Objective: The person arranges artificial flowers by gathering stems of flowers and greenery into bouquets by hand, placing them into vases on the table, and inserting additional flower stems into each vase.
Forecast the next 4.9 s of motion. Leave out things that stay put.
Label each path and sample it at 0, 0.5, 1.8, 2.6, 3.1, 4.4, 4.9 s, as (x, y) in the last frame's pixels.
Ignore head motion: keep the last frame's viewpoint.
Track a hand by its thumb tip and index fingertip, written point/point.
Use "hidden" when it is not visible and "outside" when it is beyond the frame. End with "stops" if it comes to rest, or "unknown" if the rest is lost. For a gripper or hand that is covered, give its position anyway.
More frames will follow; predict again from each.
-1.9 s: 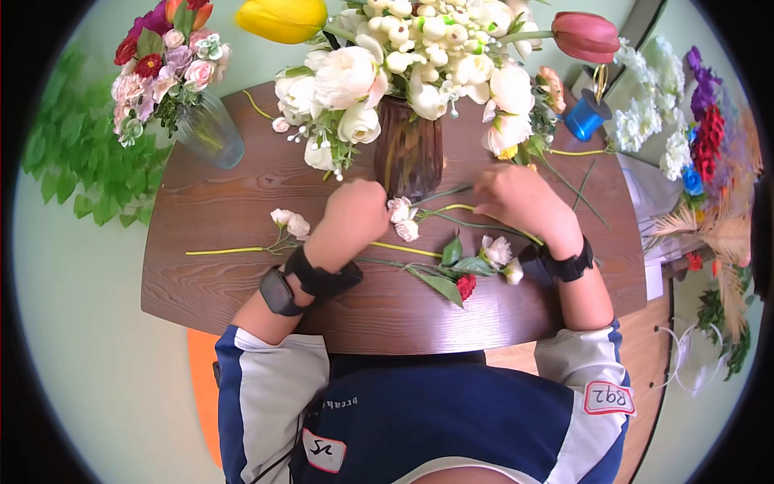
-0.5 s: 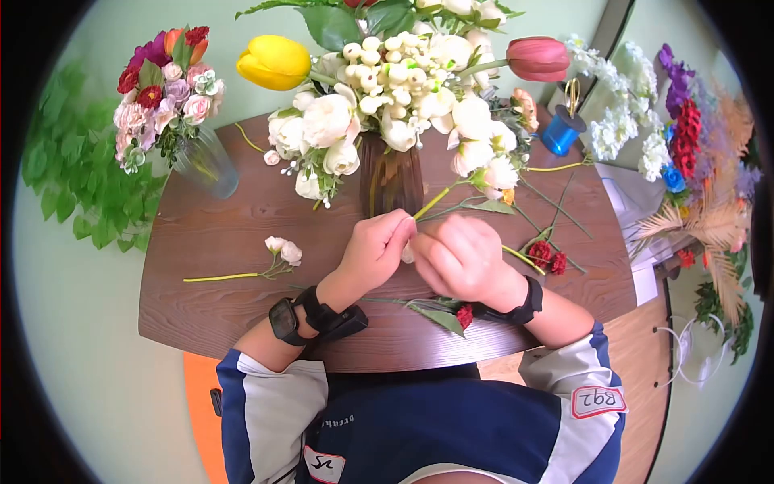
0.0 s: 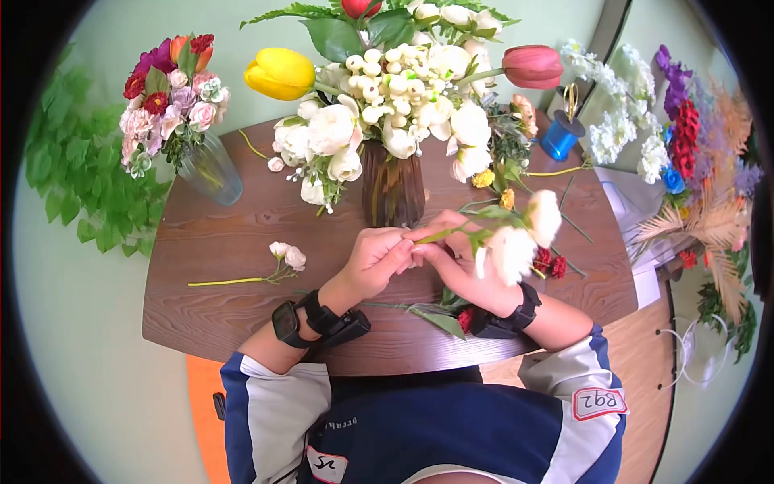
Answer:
pale pink and white peony stem: (490, 236) (634, 209) (456, 120) (461, 161) (503, 68) (504, 102) (445, 131)
left hand: (411, 241)/(417, 254) (403, 164)/(365, 139) (382, 134)/(376, 112) (380, 164)/(371, 141) (354, 148)/(351, 119) (378, 156)/(365, 148) (354, 148)/(341, 137)
right hand: (420, 245)/(416, 238) (563, 164)/(563, 151) (419, 146)/(435, 141) (442, 158)/(446, 153) (445, 100)/(448, 85) (459, 126)/(457, 110) (429, 141)/(437, 109)

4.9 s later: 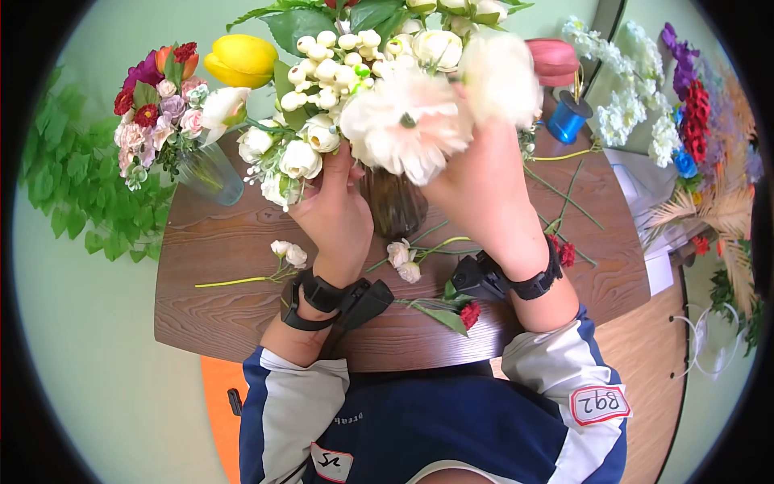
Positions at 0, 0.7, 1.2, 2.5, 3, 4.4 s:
brown glass vase with white flowers and tulips: (394, 197) (394, 197) (394, 197) (378, 216) (384, 215) (391, 213)
pale pink and white peony stem: (429, 121) (427, 137) (420, 140) hidden hidden (394, 186)
left hand: (335, 147)/(322, 136) (361, 174)/(360, 152) (351, 170)/(339, 149) (359, 171)/(344, 141) (339, 162)/(306, 127) (375, 193)/(368, 156)
right hand: (411, 134)/(416, 99) (408, 137)/(420, 120) (424, 141)/(421, 126) (306, 145)/(278, 127) (341, 138)/(333, 137) (454, 240)/(449, 239)

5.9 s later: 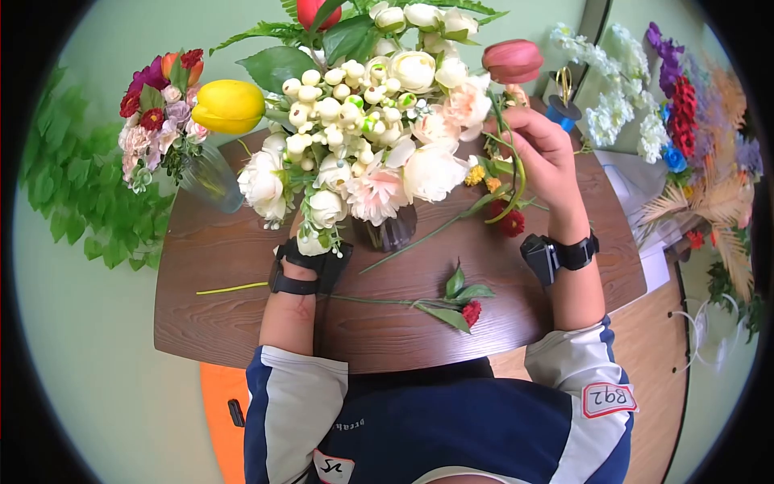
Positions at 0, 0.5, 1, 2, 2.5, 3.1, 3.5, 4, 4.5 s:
blush pink flower sprig with curved stem: (490, 115) (462, 143) (442, 195) (403, 256) (461, 195) (465, 161) (485, 279) (527, 223) (687, 167)
red pompom flower stem: (498, 213) (541, 221) (532, 183) (525, 183) (540, 156) (558, 120) (544, 143) (516, 185) (516, 185)
left hand: (343, 197)/(339, 174) (342, 196)/(340, 175) (341, 194)/(341, 175) (338, 197)/(340, 179) (334, 193)/(336, 177) (326, 199)/(329, 184) (324, 203)/(328, 188) (318, 202)/(324, 187) (315, 200)/(321, 182)
right hand: (504, 134)/(491, 128) (494, 161)/(474, 151) (452, 222)/(451, 202) (451, 253)/(430, 239) (475, 201)/(462, 185) (511, 199)/(465, 162) (511, 226)/(452, 222) (559, 173)/(551, 161) (705, 162)/(679, 133)

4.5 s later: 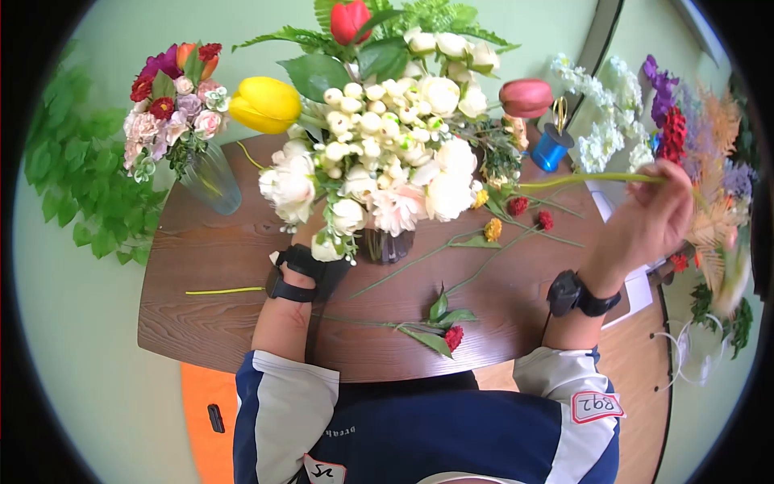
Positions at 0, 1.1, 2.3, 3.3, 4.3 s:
brown glass vase with white flowers and tulips: (387, 238) (403, 233) (406, 236) (407, 238) (394, 244)
blush pink flower sprig with curved stem: (671, 194) outside (525, 37) (471, 84) (456, 93)
left hand: (316, 210)/(322, 193) (324, 223)/(328, 205) (315, 232)/(325, 214) (332, 197)/(345, 184) (369, 206)/(366, 182)
right hand: (688, 189)/(666, 164) outside (439, 49)/(441, 39) (463, 93)/(435, 69) (461, 72)/(453, 63)

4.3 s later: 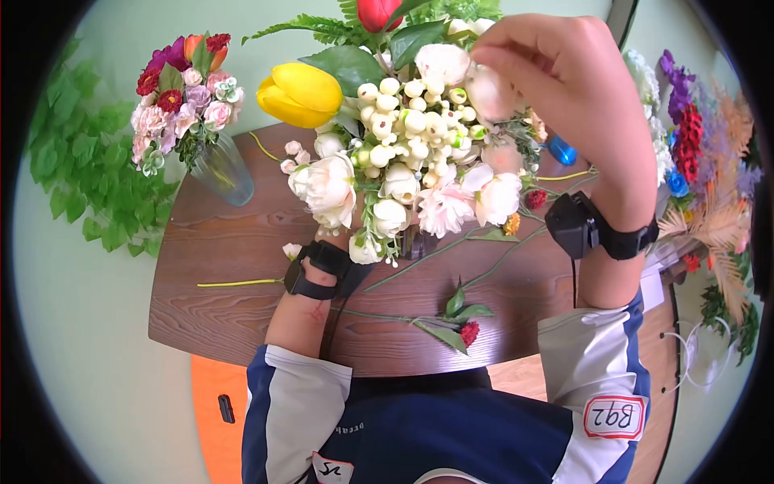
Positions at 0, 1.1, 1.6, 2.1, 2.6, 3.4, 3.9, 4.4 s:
brown glass vase with white flowers and tulips: (411, 236) (451, 128) (454, 132) (454, 132) (454, 132) (454, 137) (467, 174) (470, 180)
blush pink flower sprig with curved stem: (478, 82) hidden (542, 48) stops
peach rose bunch with gray-green leaves: (526, 131) (526, 131) (526, 131) (529, 122) (461, 149) (284, 236) (195, 286) (221, 196)
cream rose stem with leaves and long green stalk: hidden (529, 155) (529, 155) (526, 149) (462, 195) (322, 295) (236, 306) (299, 242)
left hand: (386, 197)/(382, 173) (455, 125)/(441, 99) (426, 90)/(426, 83) (449, 98)/(449, 95) (390, 94)/(391, 96) (237, 338)/(238, 354) (206, 354)/(213, 371) (237, 289)/(256, 299)
right hand: (487, 59)/(478, 50) (653, 126)/(648, 120) (642, 126)/(639, 124) (626, 122)/(624, 121) (580, 128)/(585, 134) (449, 121)/(474, 103) (463, 162)/(490, 139) (550, 207)/(547, 193)

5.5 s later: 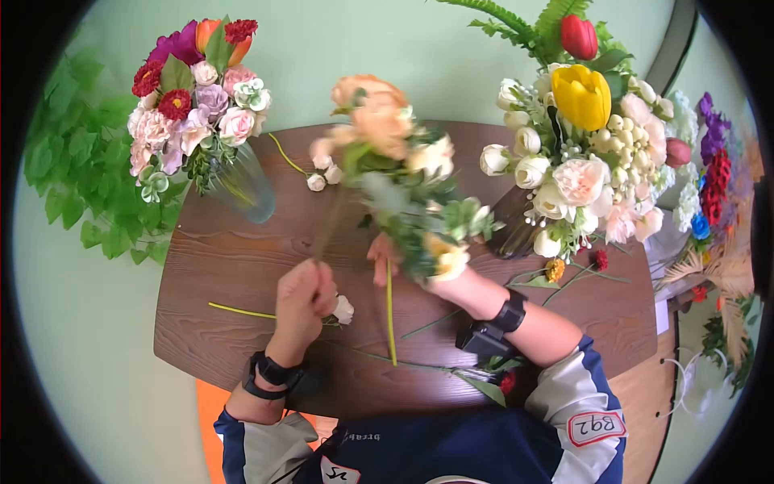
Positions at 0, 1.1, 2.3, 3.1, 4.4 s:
peach rose bunch with gray-green leaves: (369, 139) (375, 203) (394, 203) stops
cream rose stem with leaves and long green stalk: (423, 230) (707, 271) (715, 157) (661, 95) outside
left hand: (305, 260)/(322, 283) (313, 278)/(309, 270) (574, 239)/(605, 195) (545, 235)/(582, 202) unknown
right hand: (379, 253)/(369, 260) (728, 329)/(706, 323) (715, 159)/(695, 149) (668, 113)/(647, 114) (579, 125)/(564, 105)

